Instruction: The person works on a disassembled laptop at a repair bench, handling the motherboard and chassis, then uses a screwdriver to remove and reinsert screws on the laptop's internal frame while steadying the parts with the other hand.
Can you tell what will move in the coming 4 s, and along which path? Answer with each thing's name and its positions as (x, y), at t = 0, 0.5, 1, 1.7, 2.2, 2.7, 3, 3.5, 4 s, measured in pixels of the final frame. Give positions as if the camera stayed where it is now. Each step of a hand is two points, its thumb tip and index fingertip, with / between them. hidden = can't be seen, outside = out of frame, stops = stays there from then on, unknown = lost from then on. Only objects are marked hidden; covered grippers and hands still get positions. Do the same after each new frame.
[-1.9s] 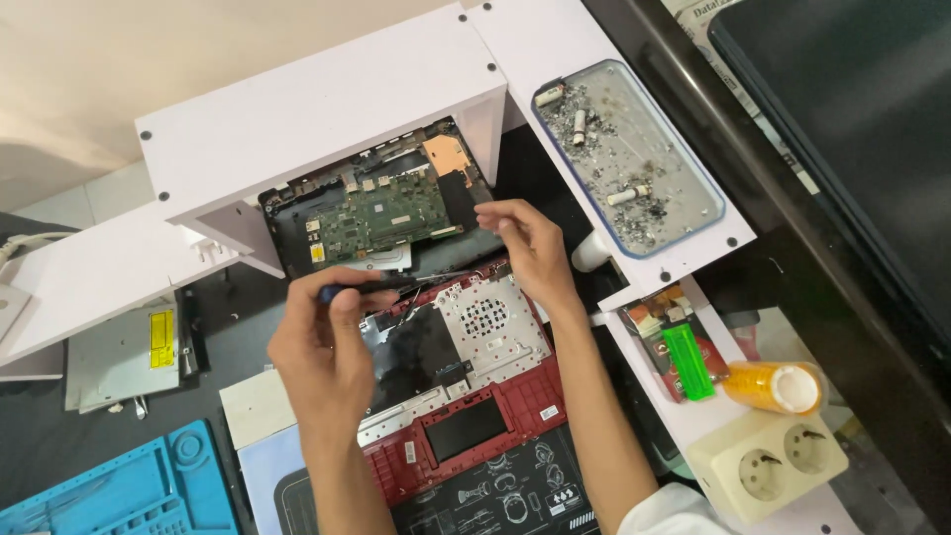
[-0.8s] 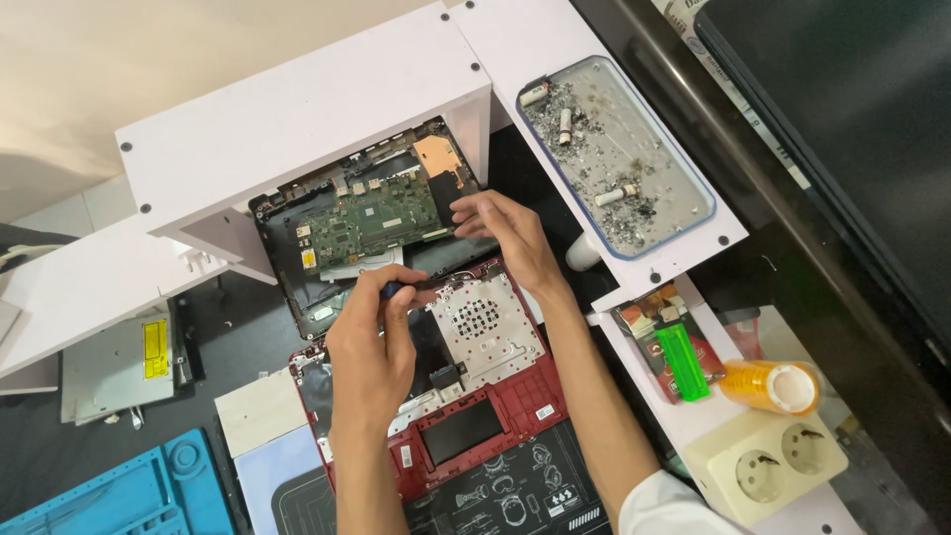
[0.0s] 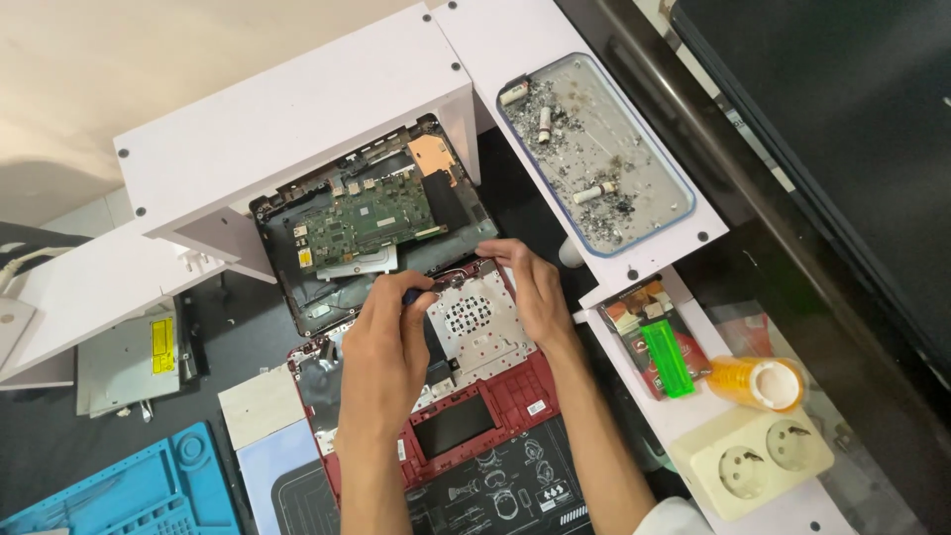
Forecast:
blue-capped precision screwdriver: (422, 293) (453, 242) (479, 242) (476, 239) (460, 240) (458, 238) (449, 250) stops
left hand: (426, 293)/(419, 284) (440, 227)/(442, 214) (491, 240)/(476, 243) (457, 256)/(480, 203) (457, 226)/(475, 220) (456, 225)/(470, 212) (469, 240)/(455, 232) (467, 246)/(462, 239) (463, 252)/(462, 246)
right hand: (523, 241)/(486, 244) (531, 246)/(488, 246) (524, 246)/(489, 245) (522, 244)/(483, 246) (520, 245)/(479, 248) (521, 245)/(480, 245) (514, 246)/(480, 249) (504, 246)/(479, 251) (499, 245)/(476, 250)

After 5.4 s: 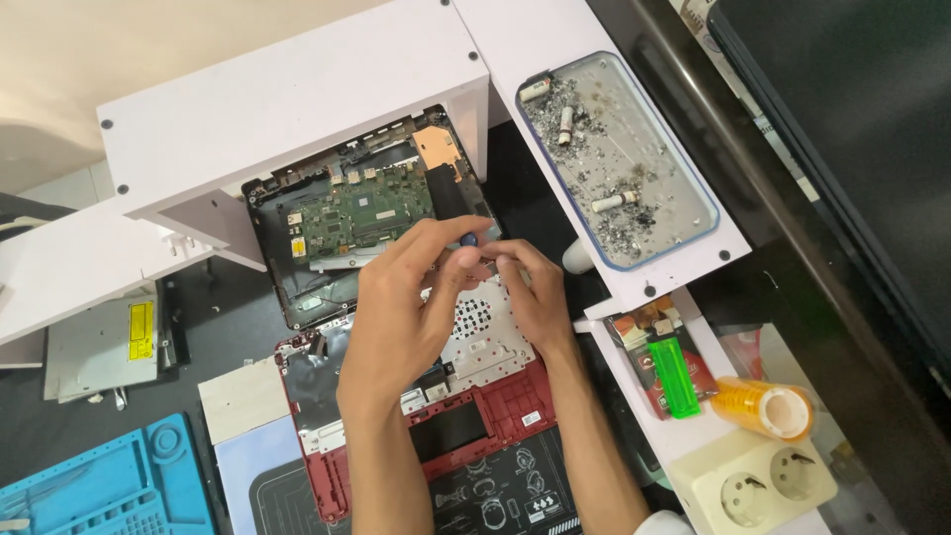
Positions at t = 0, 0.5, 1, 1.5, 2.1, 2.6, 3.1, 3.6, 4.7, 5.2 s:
blue-capped precision screwdriver: (470, 244) (465, 265) (468, 252) (445, 250) (442, 240) (456, 237) (465, 236) (475, 232) hidden (512, 246)
left hand: (480, 251)/(480, 234) (496, 267)/(446, 263) (483, 258)/(468, 239) (473, 241)/(435, 238) (447, 229)/(443, 214) (464, 230)/(465, 207) (475, 227)/(466, 219) (485, 236)/(483, 205) (485, 272)/(518, 197) (496, 270)/(530, 214)
right hand: (504, 254)/(489, 247) (493, 262)/(488, 249) (504, 272)/(487, 249) (490, 274)/(484, 253) (486, 263)/(480, 258) (495, 269)/(480, 256) (508, 286)/(484, 246) (506, 282)/(489, 247) (507, 285)/(490, 257) (494, 276)/(491, 243)

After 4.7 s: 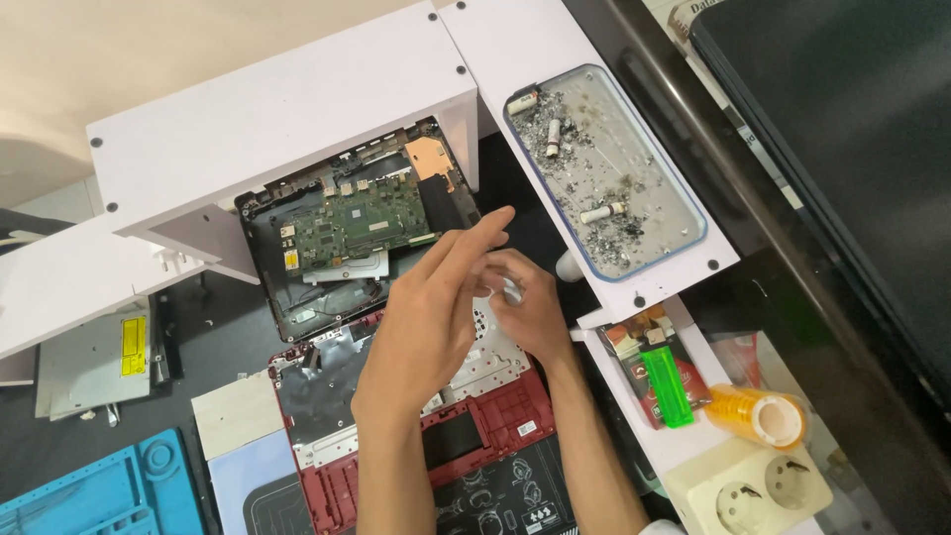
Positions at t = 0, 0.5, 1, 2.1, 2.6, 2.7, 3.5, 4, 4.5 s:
blue-capped precision screwdriver: hidden (499, 260) hidden (474, 267) (483, 260) (477, 267) (482, 268) (486, 269) (478, 272)
left hand: (472, 286)/(504, 212) (484, 284)/(517, 228) (490, 273)/(505, 254) (496, 269)/(483, 252) (498, 266)/(492, 246) (500, 267)/(480, 250) (503, 270)/(483, 258) (488, 269)/(484, 247) (500, 274)/(460, 271)
right hand: (499, 296)/(481, 268) (485, 287)/(482, 254) (491, 290)/(480, 262) (479, 285)/(484, 273) (492, 287)/(484, 271) stops

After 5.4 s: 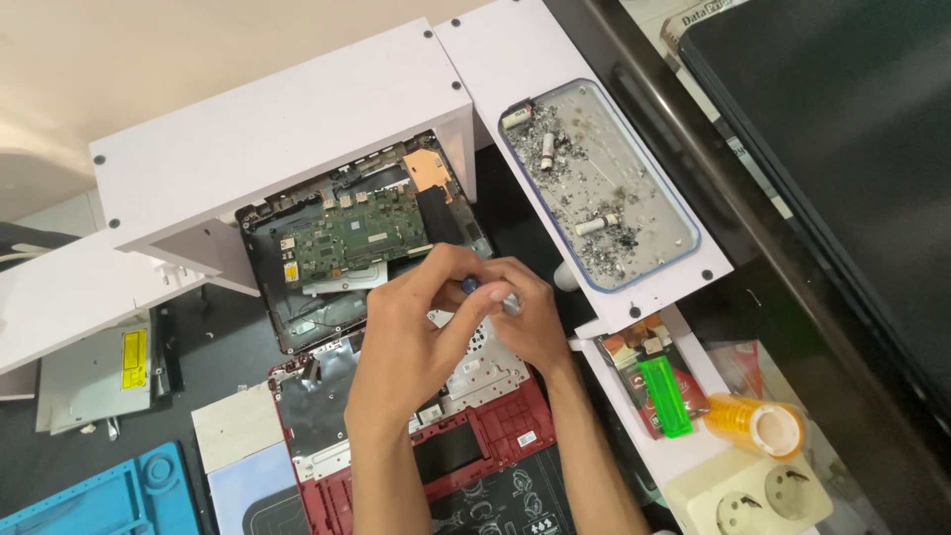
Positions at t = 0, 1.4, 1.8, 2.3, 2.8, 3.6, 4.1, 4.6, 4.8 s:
blue-capped precision screwdriver: (471, 285) hidden (462, 275) (484, 281) (479, 277) (459, 264) (418, 261) (387, 264) (386, 275)
small metal hinge bracket: hidden hidden hidden hidden hidden hidden (462, 275) (448, 274) (433, 309)
left hand: (500, 286)/(475, 274) (473, 273)/(479, 249) (478, 278)/(470, 242) (472, 276)/(484, 234) (464, 281)/(482, 249) (472, 269)/(469, 251) (412, 252)/(409, 244) (360, 246)/(361, 240) (357, 237)/(361, 231)

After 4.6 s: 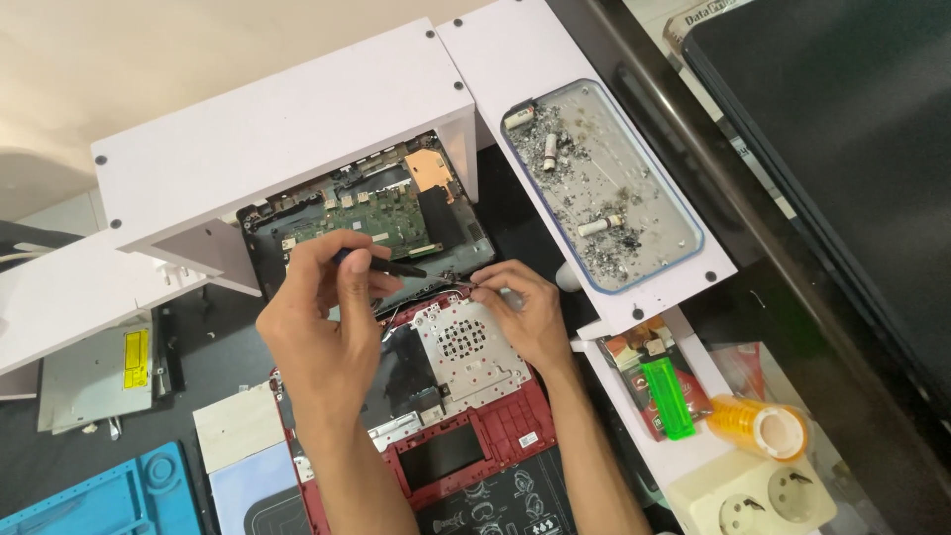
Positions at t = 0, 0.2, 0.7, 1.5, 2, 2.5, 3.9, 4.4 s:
blue-capped precision screwdriver: (389, 266) (388, 277) (439, 273) (432, 255) (433, 256) (434, 257) (470, 268) hidden
small metal hinge bracket: (450, 276) (435, 312) (472, 313) (467, 270) (467, 271) (468, 272) (482, 276) (482, 281)
left hand: (363, 248)/(364, 242) (359, 239)/(363, 233) (434, 242)/(436, 237) (416, 238)/(422, 230) (417, 239)/(422, 230) (417, 239)/(422, 230) (445, 274)/(469, 232) (446, 295)/(479, 249)
right hand: (474, 293)/(476, 288) (483, 286)/(478, 289) (473, 297)/(463, 297) (494, 304)/(470, 262) (491, 300)/(474, 270) stops

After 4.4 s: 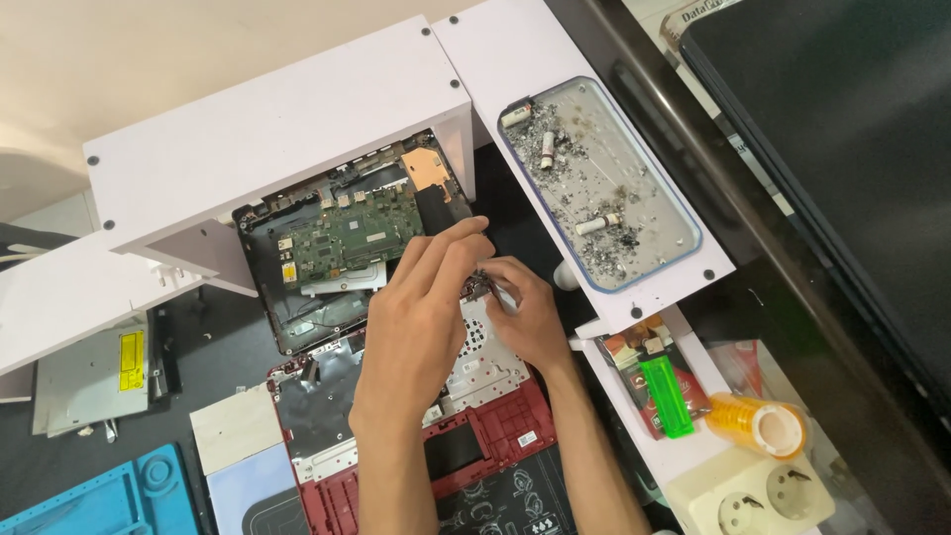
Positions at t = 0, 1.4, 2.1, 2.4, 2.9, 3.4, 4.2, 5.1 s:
blue-capped precision screwdriver: hidden (479, 283) (478, 275) (479, 290) (474, 287) (458, 303) (463, 295) (457, 291)
left hand: (444, 296)/(478, 249) (496, 282)/(498, 267) (482, 279)/(488, 271) (500, 292)/(469, 287) (464, 279)/(474, 275) (487, 291)/(449, 310) (492, 284)/(453, 289) (485, 285)/(459, 273)

